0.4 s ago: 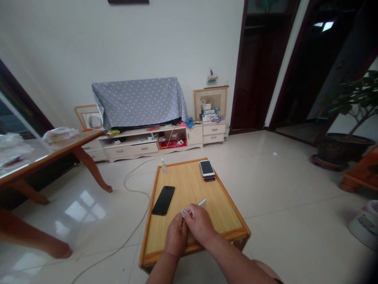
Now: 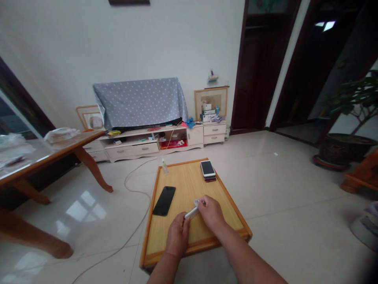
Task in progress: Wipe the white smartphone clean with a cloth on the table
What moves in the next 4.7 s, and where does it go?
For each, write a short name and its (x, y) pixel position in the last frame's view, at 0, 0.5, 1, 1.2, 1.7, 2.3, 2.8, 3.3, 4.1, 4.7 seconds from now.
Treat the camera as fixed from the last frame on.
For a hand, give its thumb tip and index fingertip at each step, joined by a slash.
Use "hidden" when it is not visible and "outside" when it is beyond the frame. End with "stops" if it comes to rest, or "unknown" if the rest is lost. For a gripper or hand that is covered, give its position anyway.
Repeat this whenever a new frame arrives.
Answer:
white smartphone: (193, 211) (194, 211) (195, 210) (201, 204) (189, 213) (189, 213) (200, 204) (192, 211) stops
small gray cleaning cloth: (197, 202) (199, 200) (202, 199) (186, 212) (191, 208) (190, 208) (185, 211) (194, 204) (206, 198) (204, 200)
left hand: (190, 219)/(191, 218) (189, 219)/(190, 219) (188, 218)/(190, 218) (189, 219)/(191, 218) (189, 218)/(191, 218) (189, 218)/(191, 218) (189, 218)/(192, 215) (189, 218)/(191, 220) (189, 217)/(190, 217) (186, 216)/(185, 212)
right hand: (201, 202)/(199, 206) (202, 200)/(201, 204) (204, 198)/(204, 202) (190, 212)/(189, 214) (194, 207)/(194, 210) (195, 206)/(194, 209) (189, 212)/(188, 214) (197, 204)/(196, 207) (207, 196)/(207, 199) (202, 200)/(202, 200)

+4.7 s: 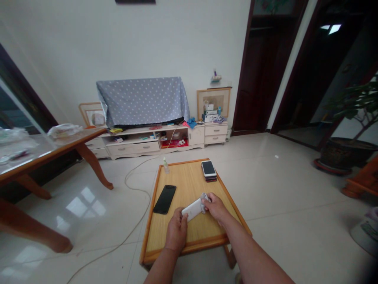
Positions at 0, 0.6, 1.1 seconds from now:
left hand: (187, 215)/(186, 211) (193, 225)/(188, 210) (194, 226)/(188, 215)

